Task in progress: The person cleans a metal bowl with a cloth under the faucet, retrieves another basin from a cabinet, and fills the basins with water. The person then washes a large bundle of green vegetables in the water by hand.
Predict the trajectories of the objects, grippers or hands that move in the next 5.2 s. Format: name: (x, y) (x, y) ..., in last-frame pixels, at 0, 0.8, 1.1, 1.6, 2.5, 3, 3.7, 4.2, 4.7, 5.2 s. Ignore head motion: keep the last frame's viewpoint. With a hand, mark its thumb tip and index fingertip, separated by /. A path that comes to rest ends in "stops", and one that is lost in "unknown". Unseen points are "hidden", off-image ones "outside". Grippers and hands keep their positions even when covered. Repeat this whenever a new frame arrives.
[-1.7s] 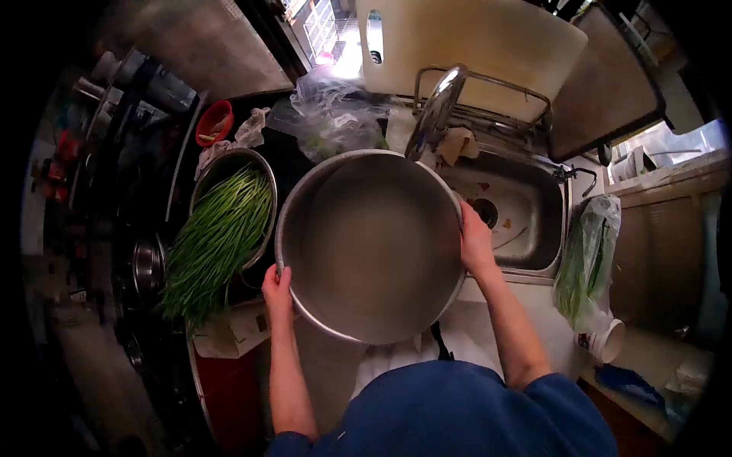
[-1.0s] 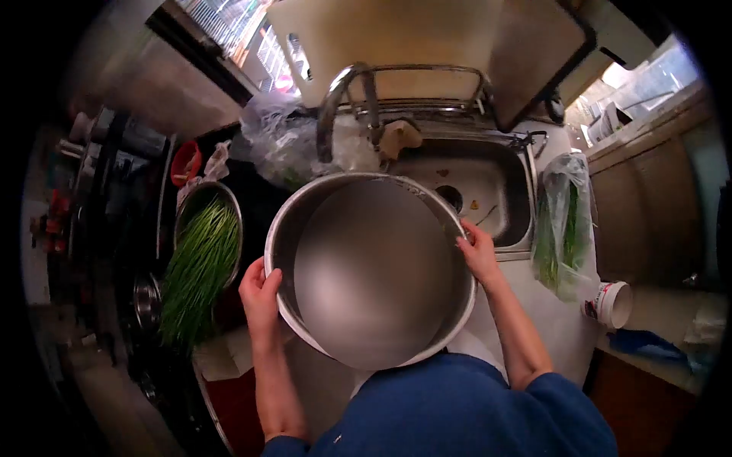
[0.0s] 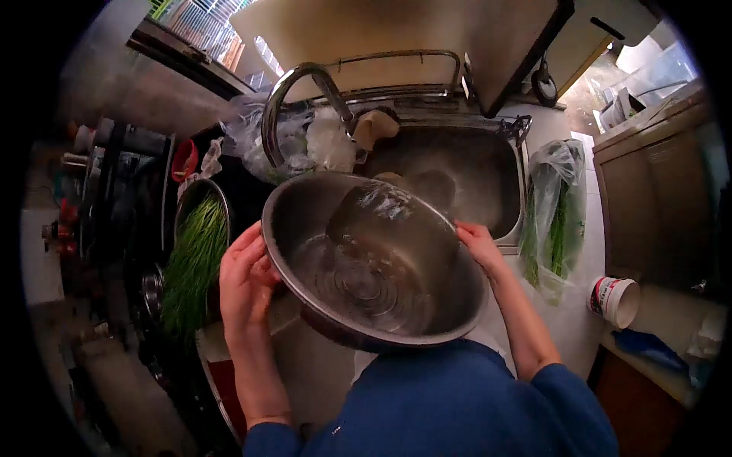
large steel basin: (373, 260) (367, 257) (377, 265) (393, 250) (384, 259) (295, 259) (295, 237) stops
beige dishcloth: (374, 128) (374, 128) (374, 128) (374, 128) (374, 128) (374, 128) (360, 134) (381, 147) (397, 158) (318, 216)
left hand: (260, 237)/(269, 219) (281, 280)/(276, 256) (279, 272)/(280, 247) (268, 214)/(274, 186) (250, 216)/(269, 182) (236, 293)/(230, 281) (246, 281)/(240, 271) (246, 274)/(241, 265) stops
right hand: (458, 229)/(454, 222) (471, 224)/(475, 207) (483, 229)/(485, 214) (473, 224)/(468, 219) (463, 247)/(455, 242) (381, 190)/(380, 171) (355, 117)/(353, 112) (371, 117)/(367, 110) (377, 139)/(376, 133) (318, 224)/(311, 218)

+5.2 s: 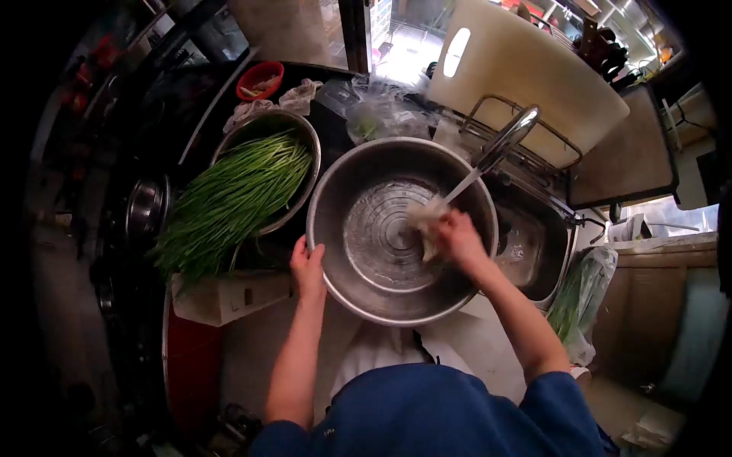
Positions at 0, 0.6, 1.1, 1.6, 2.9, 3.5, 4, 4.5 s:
large steel basin: (400, 231) (406, 238) (408, 234) (409, 234) (414, 216) (429, 241) (416, 233) (406, 228)
beige dishcloth: (428, 225) (395, 186) (342, 221) (409, 275) hidden hidden hidden (506, 249)
left hand: (321, 246)/(313, 233) (320, 251)/(312, 235) (321, 250)/(313, 233) (318, 242)/(315, 230) (490, 232)/(490, 188) (489, 219)/(490, 197) (322, 277)/(316, 261) (318, 268)/(317, 255)
right hand: (442, 236)/(437, 227) (406, 204)/(408, 198) (351, 238)/(347, 230) (396, 306)/(406, 298) (484, 262)/(483, 250) (491, 267)/(485, 259) (496, 257)/(508, 235) (509, 239)/(514, 236)

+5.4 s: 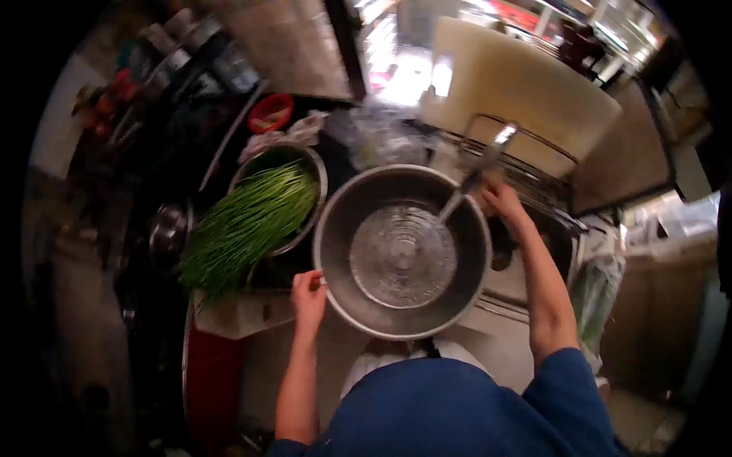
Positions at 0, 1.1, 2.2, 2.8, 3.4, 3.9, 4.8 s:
bundle of loose green chives: (248, 223) (258, 227) (333, 272) (360, 282) stops
left hand: (322, 285)/(320, 273) (270, 180)/(268, 180) (380, 212)/(383, 221) (358, 220)/(359, 205) (277, 212)/(275, 207) (361, 222)/(362, 214) (388, 221)/(400, 205)
right hand: (482, 192)/(485, 185) (288, 195)/(308, 210) (392, 237)/(388, 235) (433, 267)/(452, 261) (435, 279)/(456, 266) (430, 272)/(442, 257) (435, 261)/(447, 253)

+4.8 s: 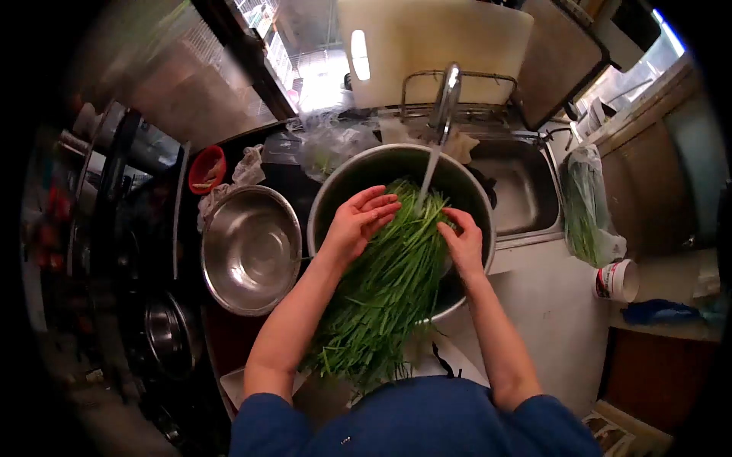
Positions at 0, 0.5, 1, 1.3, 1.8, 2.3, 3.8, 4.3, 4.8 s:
red cabinet door with white inside: hidden hidden hidden hidden (260, 423) (260, 423) (257, 438) (264, 427) (277, 432)
left hand: (380, 208)/(382, 189) (461, 242)/(462, 189) (443, 299)/(430, 219) (239, 402)/(221, 385) outside outside outside outside outside
right hand: (441, 225)/(447, 212) (484, 223)/(474, 219) (546, 229)/(541, 227) (526, 216)/(529, 198) (524, 214)/(528, 206) (425, 337)/(428, 328) (284, 445)/(284, 442) (291, 430)/(288, 428) (315, 409)/(314, 406)

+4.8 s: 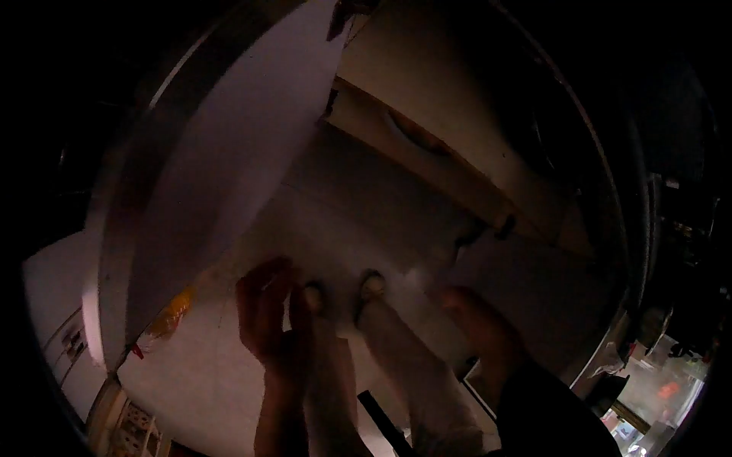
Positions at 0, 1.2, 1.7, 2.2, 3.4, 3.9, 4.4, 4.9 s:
white enamel basin: (416, 133) (409, 144) (401, 155) (397, 158) (383, 194) (333, 274) (317, 326) (322, 345)
glass pot lid with metal rim: hidden (412, 149) (412, 149) (407, 157) (379, 201) (450, 205) (454, 81) hidden
left hand: (290, 289)/(296, 275) (379, 196)/(370, 180) (386, 199)/(383, 189) (386, 196)/(385, 189) (339, 232)/(334, 221) (289, 331)/(285, 320) (298, 395)/(291, 377) (309, 420)/(300, 397)
right hand: (422, 266)/(422, 260) (422, 184)/(421, 183) (424, 215)/(427, 209) (432, 145)/(437, 136) (435, 182)/(418, 182) (475, 203)/(473, 222) (445, 80)/(451, 74) (437, 82)/(442, 76)

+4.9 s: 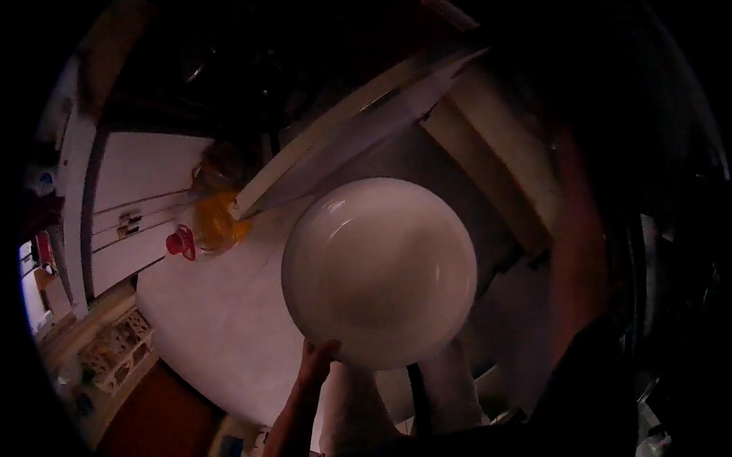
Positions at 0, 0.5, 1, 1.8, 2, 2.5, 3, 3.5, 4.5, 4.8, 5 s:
white enamel basin: (379, 273) (410, 330) outside outside outside outside outside outside outside outside outside
left hand: (334, 342)/(332, 325) (323, 409)/(323, 376) outside outside outside outside outside outside outside outside outside
right hand: (507, 124)/(512, 120) (473, 382)/(467, 366) outside outside outside outside outside outside outside outside outside

